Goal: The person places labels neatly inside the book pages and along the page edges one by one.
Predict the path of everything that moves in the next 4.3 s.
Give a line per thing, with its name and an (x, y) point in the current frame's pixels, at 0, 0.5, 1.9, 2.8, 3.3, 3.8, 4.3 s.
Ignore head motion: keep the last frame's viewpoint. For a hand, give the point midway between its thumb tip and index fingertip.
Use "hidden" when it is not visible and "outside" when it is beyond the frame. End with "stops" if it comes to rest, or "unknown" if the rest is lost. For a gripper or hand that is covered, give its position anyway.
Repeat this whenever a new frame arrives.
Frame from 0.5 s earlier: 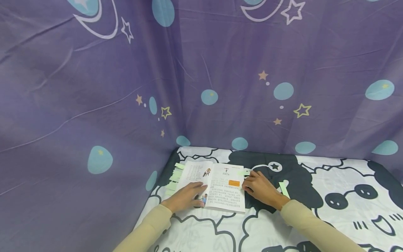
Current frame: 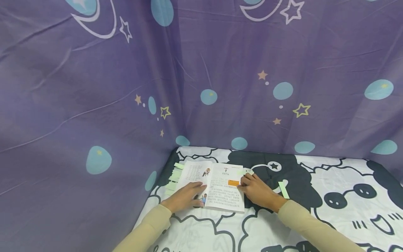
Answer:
green-covered children's book: (209, 185) (209, 185) (214, 182) (228, 183) (227, 182) (227, 185) (227, 186)
left hand: (200, 195) (200, 198) (193, 194) (216, 191) (221, 197) (223, 203) (223, 206)
right hand: (236, 188) (238, 191) (259, 194) (266, 195) (274, 198) (281, 199) (282, 198)

